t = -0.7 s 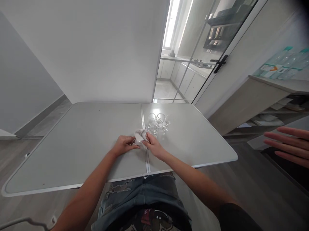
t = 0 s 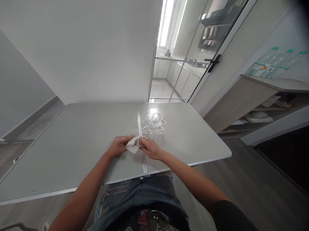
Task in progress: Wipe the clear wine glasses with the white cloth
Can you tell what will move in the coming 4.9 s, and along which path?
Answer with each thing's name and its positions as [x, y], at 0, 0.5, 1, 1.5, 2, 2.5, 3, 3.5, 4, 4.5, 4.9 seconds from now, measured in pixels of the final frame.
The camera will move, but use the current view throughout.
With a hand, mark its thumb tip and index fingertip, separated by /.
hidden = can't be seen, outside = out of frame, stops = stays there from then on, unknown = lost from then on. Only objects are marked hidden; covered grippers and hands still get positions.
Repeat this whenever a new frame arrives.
white cloth: [134, 144] [135, 148] [133, 147] [133, 140] [138, 134] [136, 142] [136, 145] [138, 129] [132, 133] [126, 142] [128, 136]
clear wine glass: [133, 142] [133, 143] [132, 144] [132, 140] [134, 139] [133, 142] [133, 141] [130, 137] [127, 130] [125, 130] [121, 131]
left hand: [133, 146]/[134, 140] [133, 149]/[135, 142] [132, 146]/[134, 141] [133, 145]/[133, 137] [135, 146]/[134, 137] [134, 145]/[135, 140] [133, 146]/[135, 137] [129, 135]/[135, 132] [128, 134]/[125, 123] [124, 134]/[126, 126] [122, 133]/[120, 125]
right hand: [140, 146]/[141, 147] [144, 150]/[141, 156] [139, 149]/[141, 149] [138, 143]/[141, 143] [139, 138]/[144, 138] [140, 144]/[143, 145] [144, 146]/[142, 150] [140, 132]/[143, 125] [131, 133]/[131, 132] [124, 141]/[125, 137] [131, 140]/[129, 137]

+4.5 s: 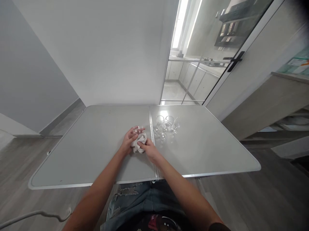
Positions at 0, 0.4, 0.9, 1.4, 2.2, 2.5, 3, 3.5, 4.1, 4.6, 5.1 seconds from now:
white cloth: [139, 144] [141, 137] [138, 148] [141, 149] [140, 149] [141, 139] [140, 149] [148, 135] [145, 135] stops
left hand: [137, 135]/[139, 127] [136, 134]/[133, 126] [132, 134]/[133, 126] [131, 135]/[134, 126] [130, 136]/[132, 126] [133, 134]/[134, 125] [132, 138]/[136, 130] [133, 135]/[134, 127] [137, 135]/[133, 127] [137, 136]/[134, 127] [138, 138]/[135, 128]
right hand: [137, 142]/[138, 139] [143, 141]/[142, 138] [138, 143]/[138, 142] [139, 141]/[140, 143] [138, 139]/[139, 142] [142, 140]/[141, 142] [139, 140]/[139, 141] [149, 131]/[147, 135] [146, 134]/[147, 131] stops

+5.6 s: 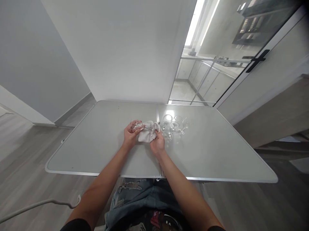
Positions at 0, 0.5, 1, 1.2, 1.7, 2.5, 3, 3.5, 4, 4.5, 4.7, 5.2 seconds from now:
white cloth: [149, 132] [153, 131] [150, 133] [152, 130] [147, 134] [149, 147] stops
clear wine glass: [139, 126] [142, 129] [138, 127] [141, 128] [134, 124] [143, 130] [174, 142] [184, 133] stops
left hand: [140, 130]/[137, 122] [145, 135]/[141, 124] [142, 132]/[137, 121] [144, 133]/[140, 123] [135, 126]/[131, 120] [143, 136]/[142, 125] [139, 129]/[144, 131] [152, 142]/[145, 146] [153, 145]/[145, 148] [151, 147]/[145, 149] stops
right hand: [155, 129]/[154, 126] [158, 129]/[157, 126] [156, 129]/[154, 127] [158, 128]/[156, 126] [151, 131]/[149, 130] [147, 137]/[147, 131] [170, 143]/[168, 142] [183, 134]/[183, 135] [184, 136]/[189, 138] [153, 143]/[157, 147] [150, 141]/[155, 144] [150, 140]/[156, 143]

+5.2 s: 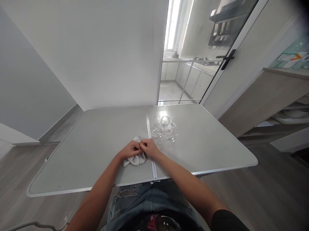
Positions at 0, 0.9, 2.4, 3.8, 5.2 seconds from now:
clear wine glass: [173, 134] [175, 133] [146, 140] [116, 131] [112, 130]
clear wine glass: [156, 131] [158, 131] [106, 131] [102, 132] [99, 131]
clear wine glass: [156, 123] [156, 123] [156, 123] [156, 123] [118, 133]
clear wine glass: [171, 126] [171, 126] [171, 126] [171, 126] [182, 127]
left hand: [142, 151]/[138, 155] [161, 139]/[158, 135] [108, 132]/[109, 133] [105, 134]/[101, 133] [123, 136]/[124, 134]
right hand: [141, 144]/[148, 147] [172, 138]/[178, 136] [147, 142]/[147, 142] [116, 136]/[118, 131] [174, 128]/[175, 123]

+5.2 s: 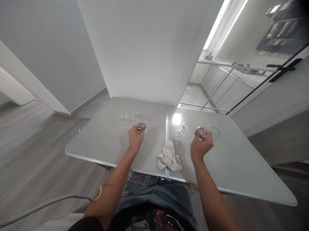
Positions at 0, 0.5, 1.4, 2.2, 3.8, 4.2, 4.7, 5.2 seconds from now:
white cloth: [169, 158] [169, 158] [169, 158] [169, 158] [174, 147] [171, 144] [172, 141] [173, 140]
clear wine glass: [141, 123] [119, 123] stops
clear wine glass: [208, 133] [134, 125] stops
clear wine glass: [183, 129] [183, 129] [183, 129] [151, 127] [145, 128] stops
left hand: [144, 127]/[145, 125] [122, 126]/[122, 126] [125, 138]/[125, 145] [129, 141]/[128, 147] [173, 142]/[172, 140] [171, 142]/[171, 135] [168, 135]/[166, 130] [170, 140]/[174, 136]
right hand: [197, 132]/[199, 128] [130, 130]/[129, 130] [187, 133]/[196, 130] [146, 130]/[146, 133] [174, 137]/[175, 136] [176, 135]/[179, 134] [184, 133]/[182, 130] [181, 139]/[181, 134]

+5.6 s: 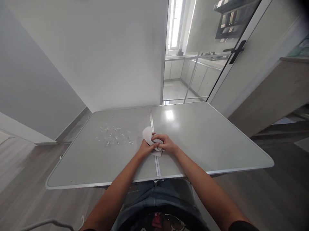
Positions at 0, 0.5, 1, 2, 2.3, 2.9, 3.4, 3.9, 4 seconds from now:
white cloth: [152, 141] [159, 140] [166, 143] [162, 144] [167, 146] [165, 154] [162, 156] [165, 147] [167, 145]
left hand: [157, 143]/[156, 135] [149, 136]/[151, 134] [151, 139]/[151, 135] [146, 147]/[152, 142] [151, 145]/[152, 147] [152, 140]/[152, 134] [152, 139]/[151, 135] [140, 146]/[140, 143] [132, 146]/[132, 144]
right hand: [158, 145]/[153, 140] [166, 131]/[161, 132] [177, 134]/[176, 126] [175, 141]/[178, 144] [177, 136]/[183, 141] [173, 151]/[169, 139] [168, 144]/[165, 136] [168, 145]/[167, 143] [169, 142]/[168, 141]

